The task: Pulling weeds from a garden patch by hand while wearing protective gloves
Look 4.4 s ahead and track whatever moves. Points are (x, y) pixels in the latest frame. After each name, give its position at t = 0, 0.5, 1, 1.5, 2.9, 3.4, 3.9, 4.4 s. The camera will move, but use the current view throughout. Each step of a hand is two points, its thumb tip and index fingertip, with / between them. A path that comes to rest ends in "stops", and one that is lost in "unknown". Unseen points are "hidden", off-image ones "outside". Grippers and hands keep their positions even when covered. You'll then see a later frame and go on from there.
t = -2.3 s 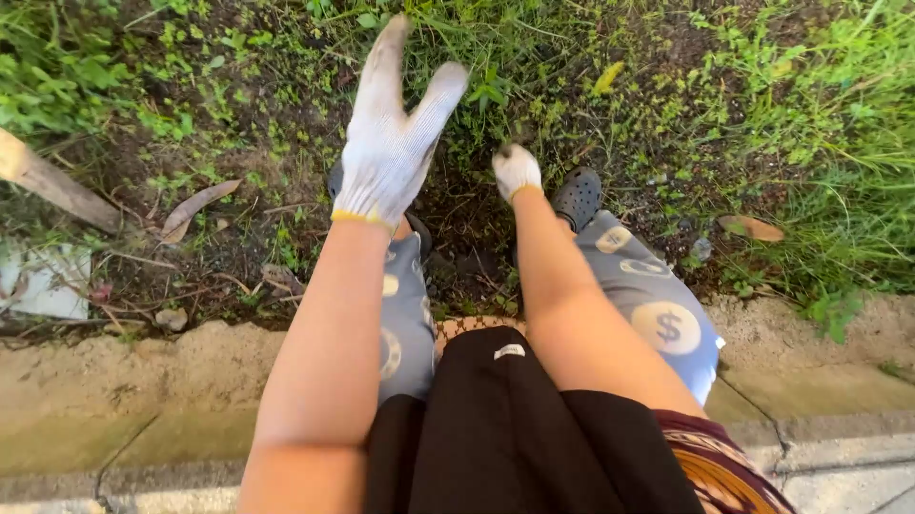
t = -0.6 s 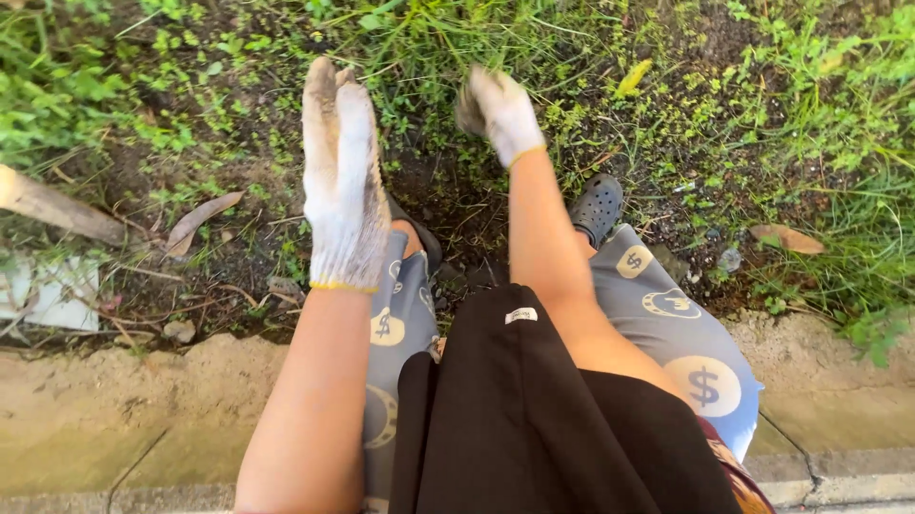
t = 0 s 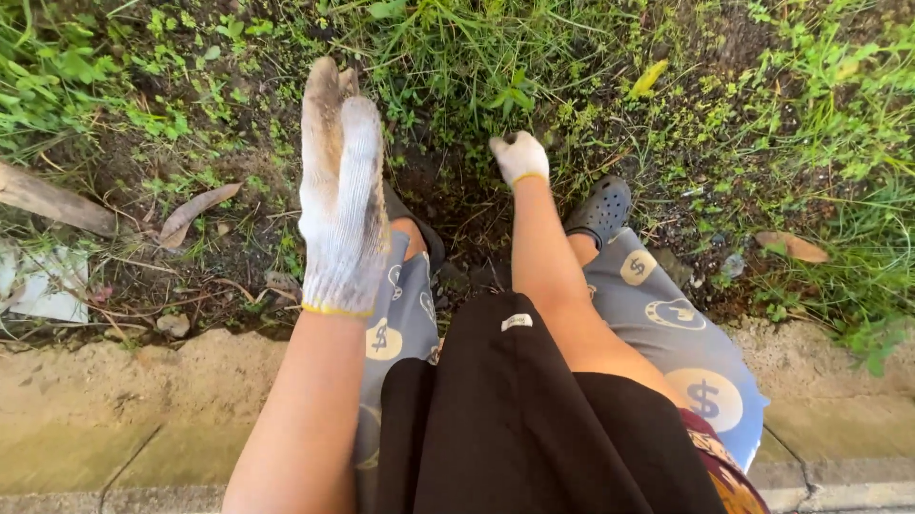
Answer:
left hand: (360, 113)/(321, 65) (384, 94)/(358, 50) (358, 116)/(318, 66) (280, 180)/(279, 132) outside (901, 230)/(849, 177) outside/(875, 206) (886, 253)/(856, 191)
right hand: (493, 142)/(500, 150) (481, 162)/(489, 168) (488, 155)/(499, 154) (499, 83)/(496, 63) (692, 306)/(685, 304) (616, 300)/(626, 311) (613, 318)/(604, 325) (593, 303)/(584, 301)

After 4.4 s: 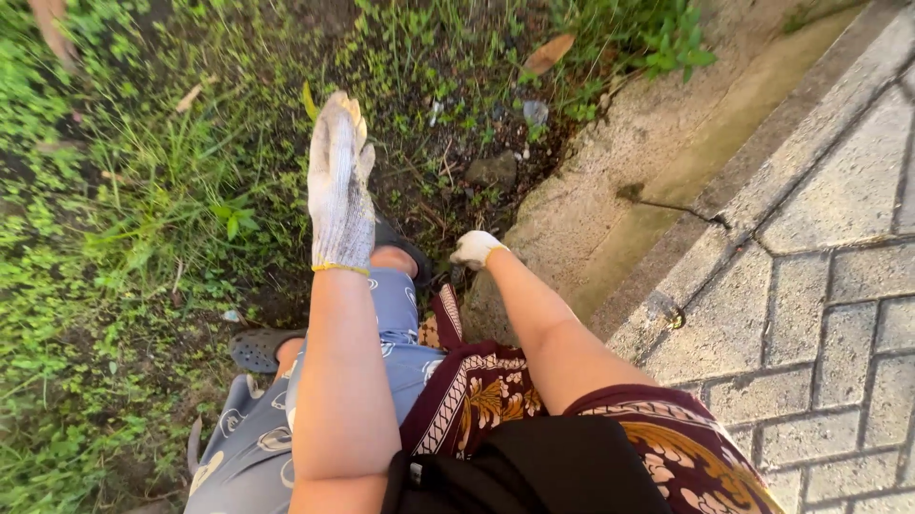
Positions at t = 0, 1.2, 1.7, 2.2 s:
left hand: (346, 129)/(327, 100) (53, 453)/(72, 412) outside outside
right hand: (457, 257)/(459, 258) (100, 316)/(108, 262) (152, 328)/(170, 259) (156, 368)/(172, 322)

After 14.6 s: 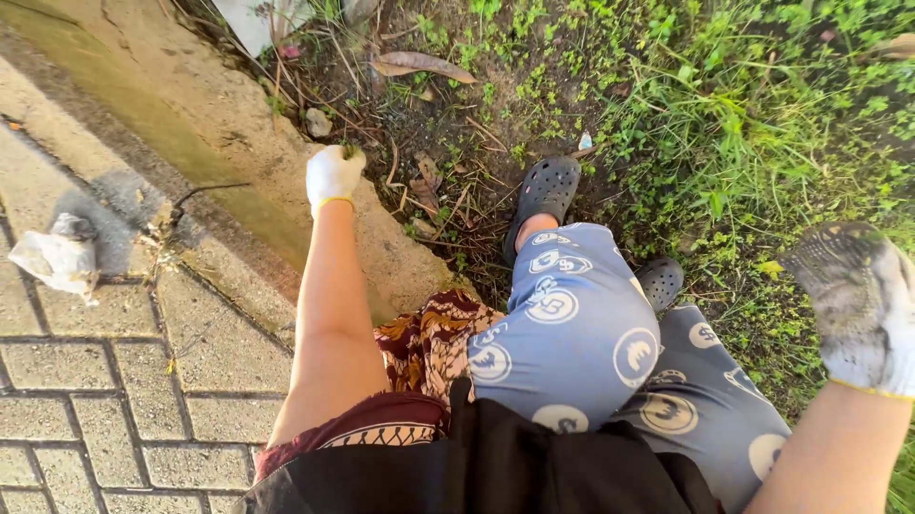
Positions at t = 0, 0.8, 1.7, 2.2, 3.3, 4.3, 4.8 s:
left hand: (361, 158)/(356, 164) (868, 106)/(855, 39) (827, 178)/(803, 109) (832, 159)/(813, 106) (905, 21)/(859, 14) outside outside
right hand: (878, 250)/(879, 243) (885, 269)/(870, 249) (861, 266)/(860, 261) (748, 232)/(736, 237) (645, 210)/(635, 207) (845, 239)/(849, 242) (818, 252)/(816, 242)

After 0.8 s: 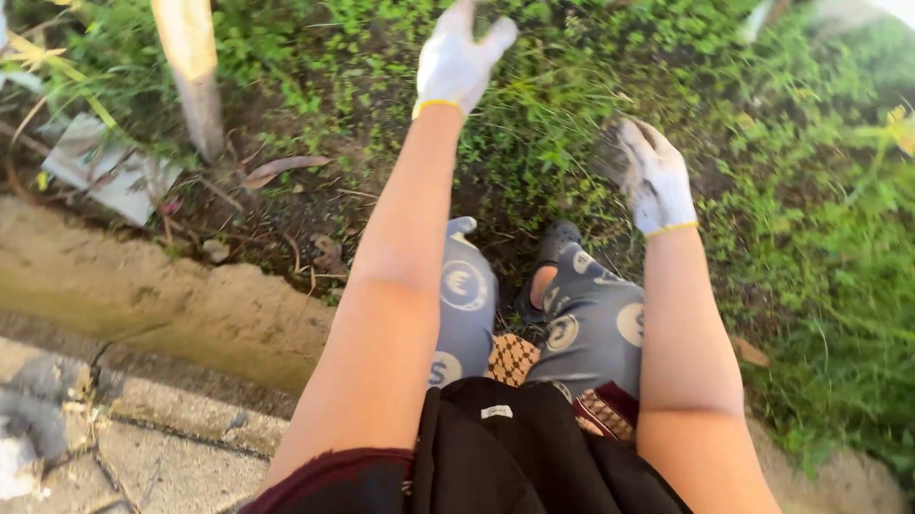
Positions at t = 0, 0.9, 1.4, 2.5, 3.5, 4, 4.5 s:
left hand: (508, 28)/outside (486, 80)/(463, 48) (517, 71)/(499, 46) outside outside outside unknown
right hand: (625, 126)/(628, 121) (652, 139)/(665, 138) (570, 157)/(570, 167) (516, 185)/(506, 187) (676, 132)/(685, 134) (664, 152)/(662, 146) (651, 146)/(646, 155)

